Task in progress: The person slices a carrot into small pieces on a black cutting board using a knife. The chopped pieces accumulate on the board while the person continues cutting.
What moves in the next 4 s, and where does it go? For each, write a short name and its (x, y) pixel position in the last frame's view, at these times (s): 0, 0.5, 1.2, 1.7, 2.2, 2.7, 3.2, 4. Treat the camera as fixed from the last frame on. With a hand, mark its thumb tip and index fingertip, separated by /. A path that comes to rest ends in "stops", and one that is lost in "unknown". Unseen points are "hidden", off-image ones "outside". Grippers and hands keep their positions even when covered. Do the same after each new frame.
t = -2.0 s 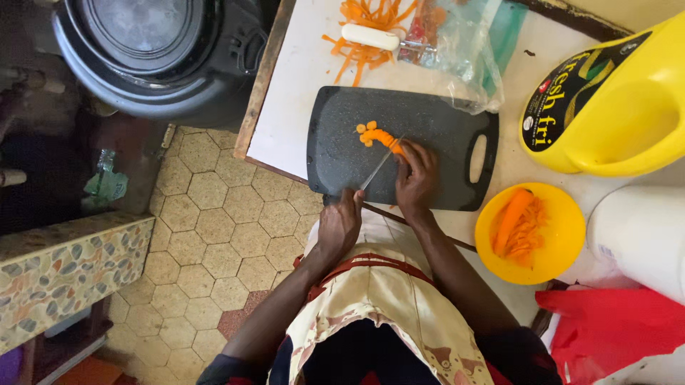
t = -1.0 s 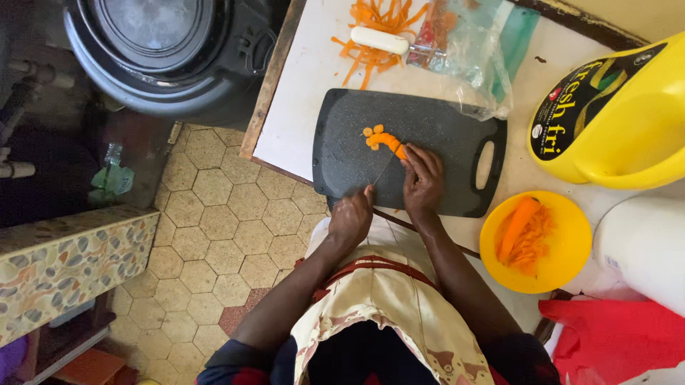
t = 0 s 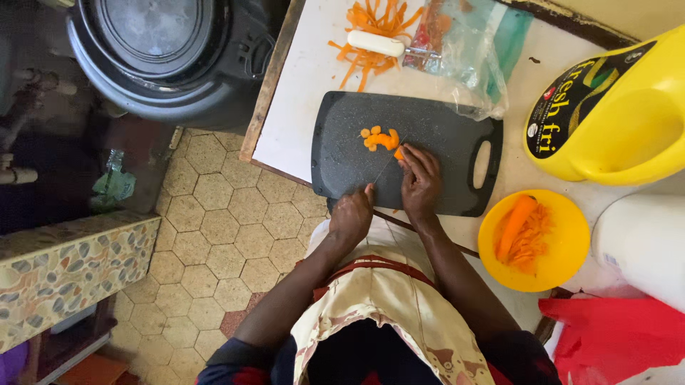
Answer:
left hand: (375, 190)/(362, 206) (375, 192)/(364, 212) (376, 191)/(365, 209) (378, 187)/(366, 210) (378, 194)/(365, 213) (377, 193)/(365, 217) (377, 190)/(366, 211) (381, 195)/(368, 218)

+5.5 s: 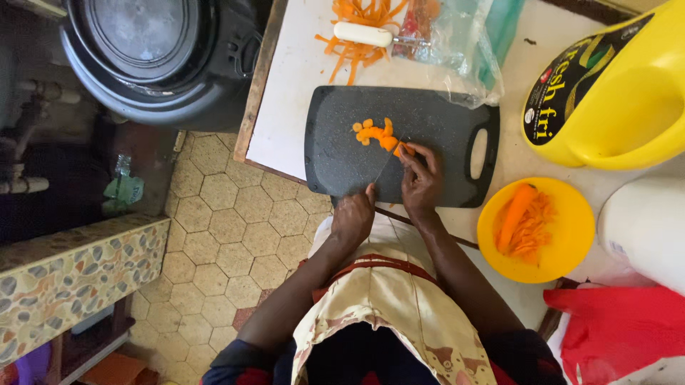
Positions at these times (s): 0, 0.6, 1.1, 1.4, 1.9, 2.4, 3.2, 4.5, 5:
small kitchen knife: (376, 181) (376, 178) (376, 180) (358, 179) (347, 181) (345, 178) (346, 176) (325, 132) (332, 128)
left hand: (377, 189)/(362, 205) (374, 188)/(364, 207) (379, 188)/(362, 201) (358, 186)/(354, 215) (343, 191)/(350, 218) (339, 191)/(348, 218) (340, 188)/(347, 216) (318, 134)/(310, 146) (324, 125)/(314, 134)
right hand: (406, 158)/(397, 149) (408, 160)/(398, 150) (406, 159)/(399, 149) (397, 159)/(404, 142) (397, 117)/(387, 100) (394, 113)/(380, 95) (393, 117)/(382, 99) (406, 124)/(404, 97) (400, 124)/(401, 99)

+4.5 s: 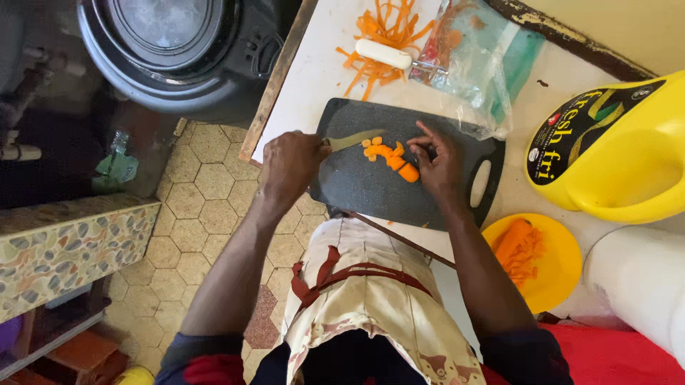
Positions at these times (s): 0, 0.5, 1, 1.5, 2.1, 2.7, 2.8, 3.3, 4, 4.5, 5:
small kitchen knife: (336, 144) (344, 141) (353, 143) (353, 143) (344, 140) (329, 185) (324, 199) (384, 204) (398, 189) (403, 185) (406, 186)
left hand: (330, 145)/(319, 157) (337, 138)/(326, 145) (343, 142)/(334, 146) (343, 142)/(333, 149) (335, 141)/(322, 149) (325, 212)/(329, 218) (326, 215)/(339, 219) (405, 217)/(404, 219) (423, 200)/(422, 210) (426, 195)/(420, 199) (433, 203)/(428, 205)
right hand: (416, 146)/(418, 120) (410, 146)/(414, 122) (407, 147)/(414, 120) (409, 146)/(411, 125) (409, 146)/(407, 129) (437, 149)/(431, 121) (436, 149)/(430, 122) (431, 155)/(425, 125) (418, 164)/(408, 124) (419, 167)/(402, 129) (419, 164)/(398, 133)

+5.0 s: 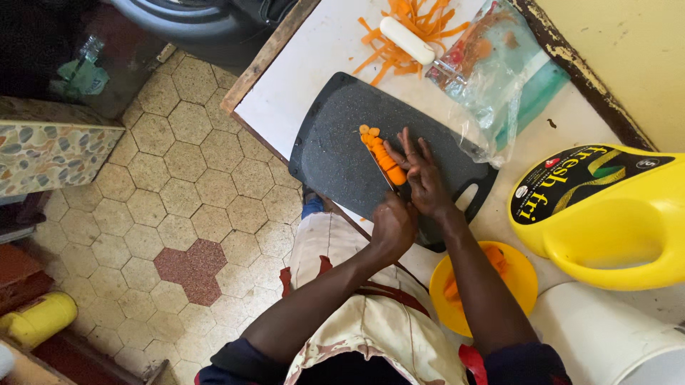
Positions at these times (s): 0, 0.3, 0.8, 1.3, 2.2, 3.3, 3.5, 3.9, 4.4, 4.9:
small kitchen knife: (390, 187) (386, 189) (367, 189) (349, 190) (326, 181) (327, 164) (327, 163) (322, 167) stops
peeled carrot, thick end: (397, 175) (397, 175) (397, 175) (398, 177) (415, 178) (430, 158) stops
left hand: (411, 212)/(406, 212) (405, 205)/(397, 210) (383, 214)/(374, 213) (365, 211)/(355, 211) (324, 200)/(320, 206) (319, 185)/(325, 170) (316, 186)/(322, 171) (312, 190)/(317, 174) (309, 191)/(313, 176) (315, 192)/(321, 175)
right hand: (412, 171)/(398, 131) (404, 171)/(404, 129) (409, 165)/(419, 135) (393, 176)/(419, 145) (406, 184)/(428, 162) (374, 175)/(403, 145) (373, 174)/(397, 145) (382, 175)/(379, 143) (386, 171)/(375, 147) (380, 176)/(390, 154)

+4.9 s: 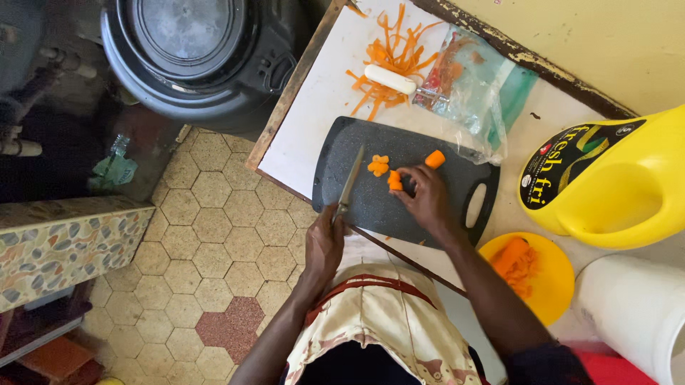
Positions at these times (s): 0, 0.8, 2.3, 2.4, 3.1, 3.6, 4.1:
small kitchen knife: (344, 198) (377, 196) (376, 207) (377, 210) (381, 205) (388, 193) (392, 187)
left hand: (341, 219)/(343, 203) (368, 216)/(373, 202) (374, 231)/(374, 217) (376, 236)/(375, 217) (375, 239)/(377, 213) (377, 235)/(387, 197) (385, 228)/(390, 191)

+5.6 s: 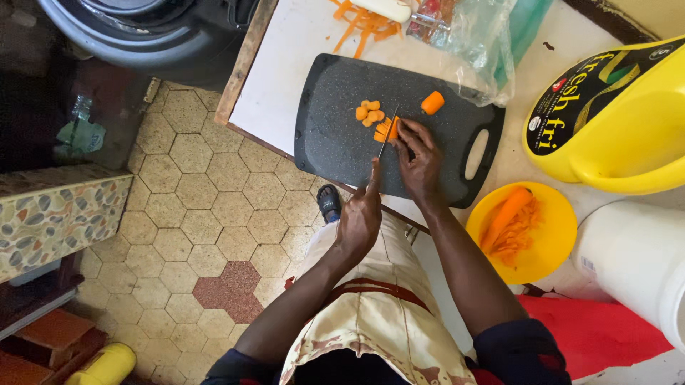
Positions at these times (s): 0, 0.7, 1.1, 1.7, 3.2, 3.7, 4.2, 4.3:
small kitchen knife: (380, 154) (387, 140) (388, 141) (385, 155) (354, 168) (385, 186) stops
left hand: (376, 197)/(379, 161) (380, 188)/(386, 148) (378, 187)/(386, 147) (377, 202)/(383, 161) (343, 205)/(352, 176) (390, 201)/(392, 199) (386, 197)/(384, 192) (391, 202)/(387, 197)
right hand: (392, 141)/(396, 125) (396, 139)/(398, 126) (396, 139)/(395, 133) (403, 140)/(399, 133) (409, 140)/(402, 127) (410, 142)/(401, 127) (401, 143)/(399, 131) (400, 139)/(398, 131)

